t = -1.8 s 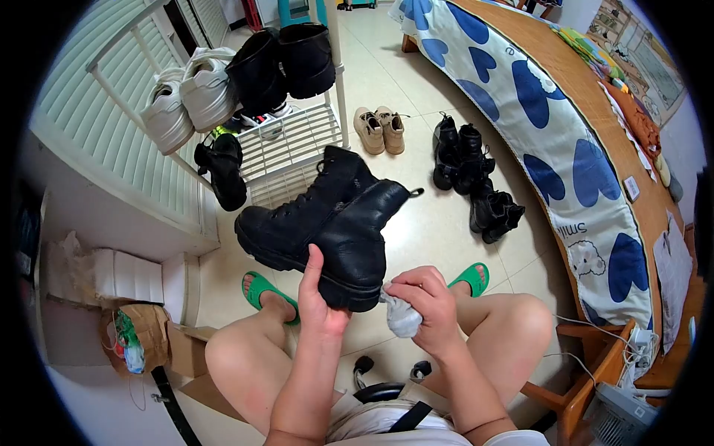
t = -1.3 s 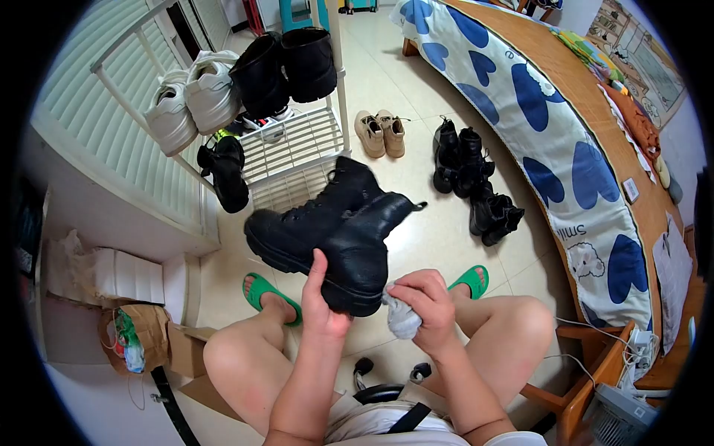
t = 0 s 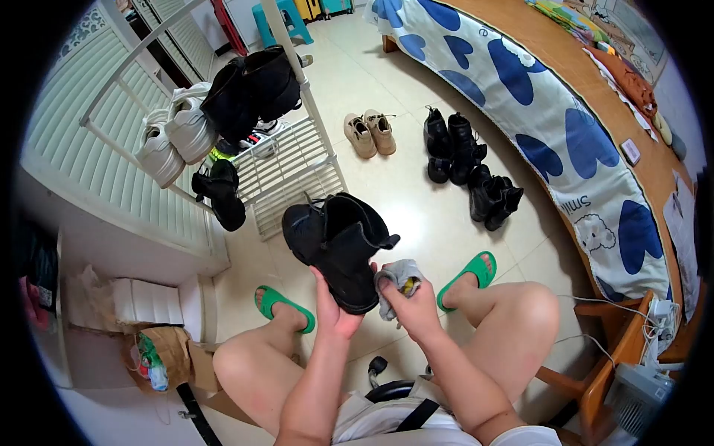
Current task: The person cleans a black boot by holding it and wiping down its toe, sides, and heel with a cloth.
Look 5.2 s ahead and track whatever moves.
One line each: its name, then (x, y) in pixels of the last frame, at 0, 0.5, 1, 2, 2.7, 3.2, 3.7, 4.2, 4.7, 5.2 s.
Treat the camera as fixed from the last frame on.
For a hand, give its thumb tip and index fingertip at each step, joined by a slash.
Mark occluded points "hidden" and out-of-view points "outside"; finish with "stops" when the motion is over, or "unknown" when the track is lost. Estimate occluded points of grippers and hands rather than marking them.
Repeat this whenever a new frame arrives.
black leather lace-up boot: (338, 248) (332, 243) (330, 243) (340, 254) (327, 253) (348, 267) (361, 263) (360, 251) (350, 248) (354, 251)
grey cleaning cloth: (398, 285) (394, 283) (385, 290) (388, 274) (379, 291) (415, 264) (417, 267) (420, 261) (384, 278) (388, 279)
left hand: (315, 264)/(352, 249) (307, 269)/(336, 247) (310, 271)/(339, 252) (314, 269)/(344, 252) (311, 269)/(351, 256) (333, 280)/(379, 274) (338, 275)/(350, 258) (350, 280)/(346, 264) (345, 285)/(339, 268) (331, 284)/(334, 274)
right hand: (381, 280)/(384, 273) (384, 271)/(393, 271) (376, 285)/(388, 280) (382, 278)/(392, 266) (372, 299)/(381, 284) (402, 251)/(409, 249) (401, 254)/(405, 254) (406, 247)/(409, 249) (375, 276)/(386, 267) (376, 278)/(387, 262)

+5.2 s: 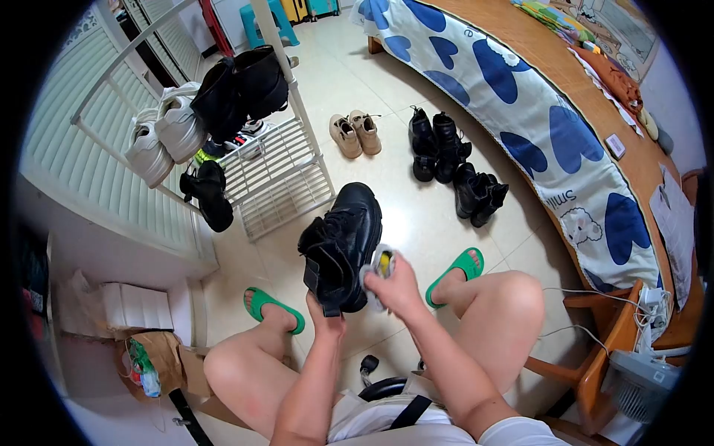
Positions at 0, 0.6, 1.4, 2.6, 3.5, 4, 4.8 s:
black leather lace-up boot: (343, 248) (356, 252) (336, 246) (325, 248) (313, 246) (307, 246) (313, 238)
grey cleaning cloth: (377, 274) (409, 243) (410, 246) (368, 268) (345, 288) (347, 287) (411, 220)
left hand: (321, 281)/(323, 271) (323, 282)/(329, 268) (327, 284)/(316, 266) (318, 275)/(317, 262) (313, 274)/(317, 266) (309, 275)/(308, 264) (306, 285)/(301, 258)
right hand: (366, 273)/(375, 258) (397, 237)/(409, 231) (396, 239)/(404, 233) (357, 268)/(369, 255) (348, 289)/(342, 273) (351, 289)/(345, 270) (397, 217)/(408, 206)

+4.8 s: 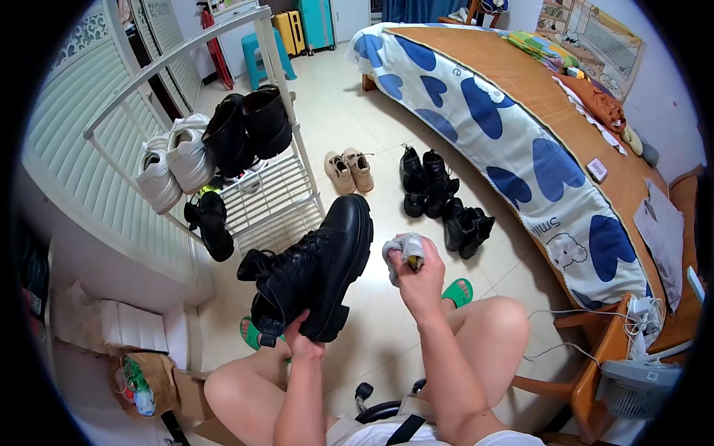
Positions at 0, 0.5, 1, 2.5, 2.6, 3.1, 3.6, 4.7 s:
black leather lace-up boot: (314, 271) (310, 270) (316, 271) (320, 276) (325, 278) (334, 285) (346, 299) (340, 299)
grey cleaning cloth: (403, 254) (393, 253) (391, 244) (406, 239) (413, 241) (404, 239) (389, 236) (418, 239)
left hand: (307, 313)/(302, 289) (304, 313)/(305, 290) (308, 313)/(306, 289) (305, 316)/(299, 288) (303, 314)/(300, 289) (314, 315)/(309, 293) (321, 320)/(318, 307) (285, 317)/(301, 288)
right hand: (391, 252)/(400, 242) (389, 260)/(389, 241) (387, 247)/(391, 230) (401, 242)/(406, 223) (406, 236)/(412, 227) (400, 233)/(405, 220) (385, 233)/(379, 220) (431, 243)/(397, 217)

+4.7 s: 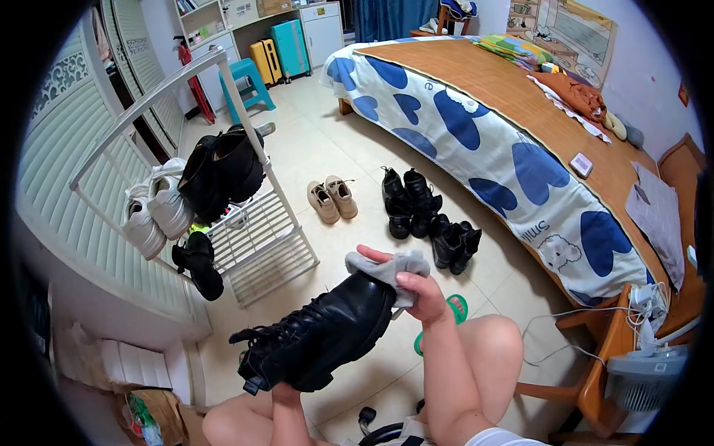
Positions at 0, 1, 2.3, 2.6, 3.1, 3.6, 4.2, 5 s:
black leather lace-up boot: (320, 334) (328, 340) (346, 332) (338, 323) (344, 316) (342, 306) (329, 322) (324, 326)
grey cleaning cloth: (390, 271) (386, 274) (395, 275) (370, 290) (373, 286) (378, 279) (387, 274) (320, 291)
left hand: (269, 355)/(282, 326) (267, 352)/(281, 329) (316, 376)/(322, 343) (324, 370)/(328, 344) (339, 365)/(328, 326) (301, 335)/(301, 323) (290, 342)/(285, 328) (289, 344)/(293, 333)
right hand: (402, 275)/(368, 251) (393, 282)/(381, 271) (390, 266)/(387, 275) (360, 279)/(352, 290) (348, 310)/(352, 298) (349, 298)/(352, 288) (374, 272)/(380, 270) (330, 312)/(311, 275)

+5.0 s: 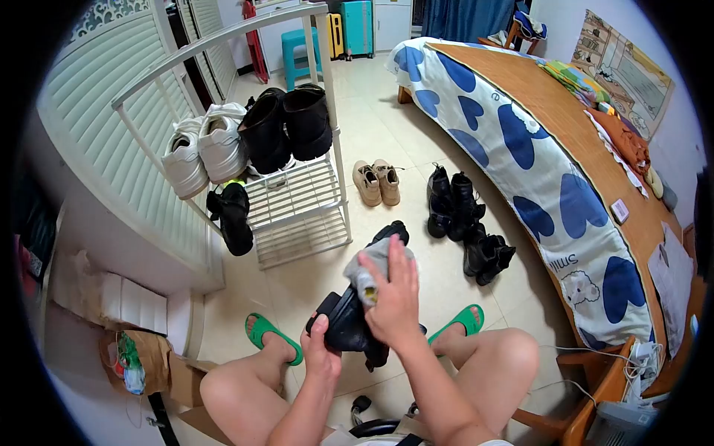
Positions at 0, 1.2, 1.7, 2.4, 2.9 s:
black leather lace-up boot: (359, 307) (334, 269) (316, 272) (333, 274) (306, 282)
grey cleaning cloth: (370, 270) (317, 317) (400, 288) (338, 357) (329, 351)
left hand: (320, 318)/(324, 307) (280, 307)/(301, 301) (276, 307)/(288, 297) (294, 309)/(322, 298) (283, 321)/(316, 301)
right hand: (374, 293)/(367, 252) (325, 349)/(312, 314) (422, 277)/(418, 267) (319, 338)/(327, 313) (314, 308)/(313, 297)

